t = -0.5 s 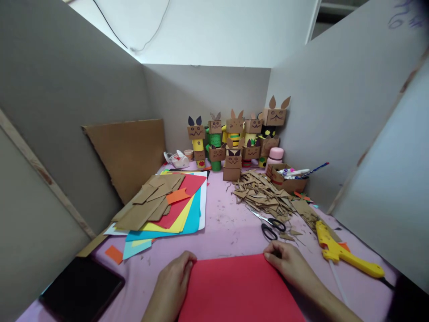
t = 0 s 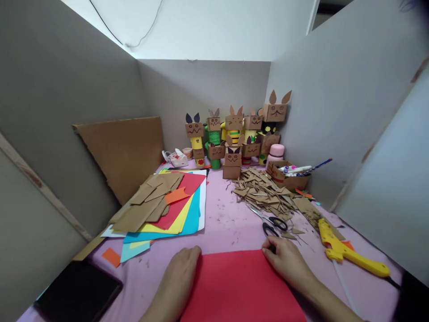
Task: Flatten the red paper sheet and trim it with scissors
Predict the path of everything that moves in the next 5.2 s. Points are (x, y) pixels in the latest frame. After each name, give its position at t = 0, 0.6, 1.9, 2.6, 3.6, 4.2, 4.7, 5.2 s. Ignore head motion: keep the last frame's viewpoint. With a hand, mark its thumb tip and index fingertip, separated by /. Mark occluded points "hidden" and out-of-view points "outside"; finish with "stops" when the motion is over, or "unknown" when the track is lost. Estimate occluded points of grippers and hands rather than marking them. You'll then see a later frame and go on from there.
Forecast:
red paper sheet: (238, 288) (248, 287) (249, 285) (241, 295) (234, 295) (227, 296) (229, 301) (233, 301)
left hand: (189, 261)/(200, 256) (201, 263)/(227, 254) (233, 300)/(232, 259) outside/(227, 258) (236, 302)/(224, 257) outside/(252, 298) outside (229, 316)/(211, 273)
right hand: (267, 250)/(264, 254) (267, 250)/(265, 247) (211, 295)/(220, 251) (263, 275)/(267, 249) (239, 283)/(242, 250) (242, 283)/(241, 253) (237, 289)/(242, 255) (236, 288)/(241, 254)

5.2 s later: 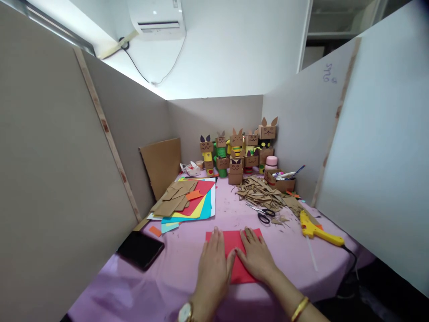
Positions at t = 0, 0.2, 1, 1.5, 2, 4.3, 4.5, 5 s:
red paper sheet: (234, 253) (234, 255) (242, 251) (241, 254) (238, 253) (233, 251) (237, 251) (234, 254)
left hand: (230, 254)/(220, 235) (234, 246)/(223, 231) (227, 247)/(218, 233) (228, 246)/(218, 233) (227, 247)/(217, 233) (213, 261)/(213, 243) (222, 246)/(223, 232) (202, 253)/(197, 241)
right hand: (236, 248)/(241, 232) (236, 248)/(241, 232) (226, 280)/(233, 251) (261, 308)/(263, 271) (252, 266)/(257, 246) (248, 256)/(246, 241) (228, 246)/(227, 232) (265, 245)/(269, 234)

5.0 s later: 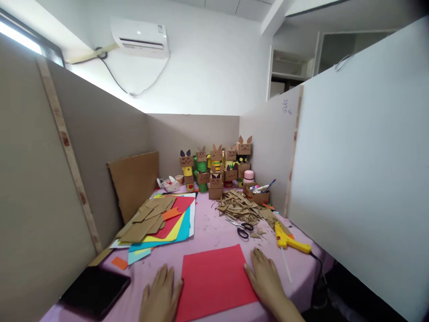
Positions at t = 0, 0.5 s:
left hand: (178, 284)/(174, 269) (186, 267)/(179, 253)

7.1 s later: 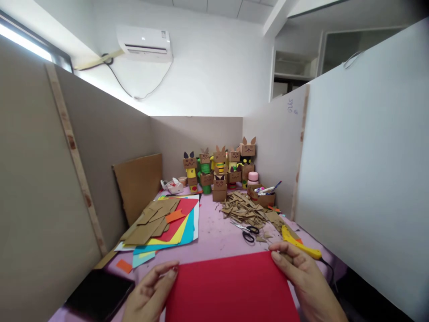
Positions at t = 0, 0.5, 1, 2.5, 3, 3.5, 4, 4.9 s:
left hand: (183, 264)/(181, 259) (196, 253)/(196, 257) (200, 261)/(198, 261) (226, 304)/(217, 270) (197, 303)/(201, 287) (206, 280)/(196, 263) (230, 291)/(222, 266) (228, 287)/(220, 266)
right hand: (271, 252)/(270, 251) (247, 248)/(247, 249) (251, 253)/(248, 255) (223, 280)/(216, 264) (222, 280)/(215, 265) (222, 280)/(215, 265) (223, 277)/(212, 268) (236, 279)/(239, 259)

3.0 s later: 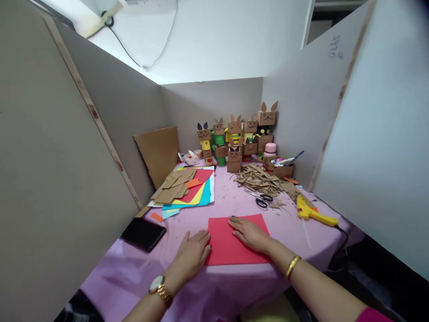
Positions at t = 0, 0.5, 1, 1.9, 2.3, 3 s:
left hand: (212, 244)/(216, 234) (219, 230)/(211, 218) (240, 239)/(233, 221) (238, 237)/(232, 222) (238, 237)/(231, 222) (242, 231)/(238, 218)
right hand: (233, 232)/(227, 220) (233, 231)/(227, 221) (234, 229)/(225, 223) (245, 231)/(249, 217) (261, 227)/(263, 215) (249, 231)/(252, 218)

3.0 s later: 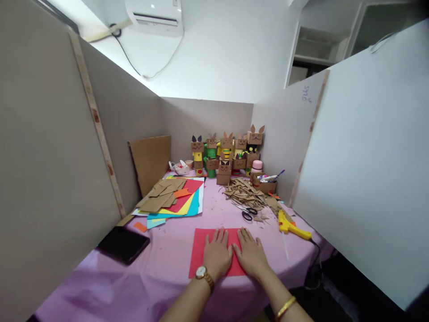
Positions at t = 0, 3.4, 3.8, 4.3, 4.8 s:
black-handled scissors: (245, 211) hidden hidden hidden (282, 278)

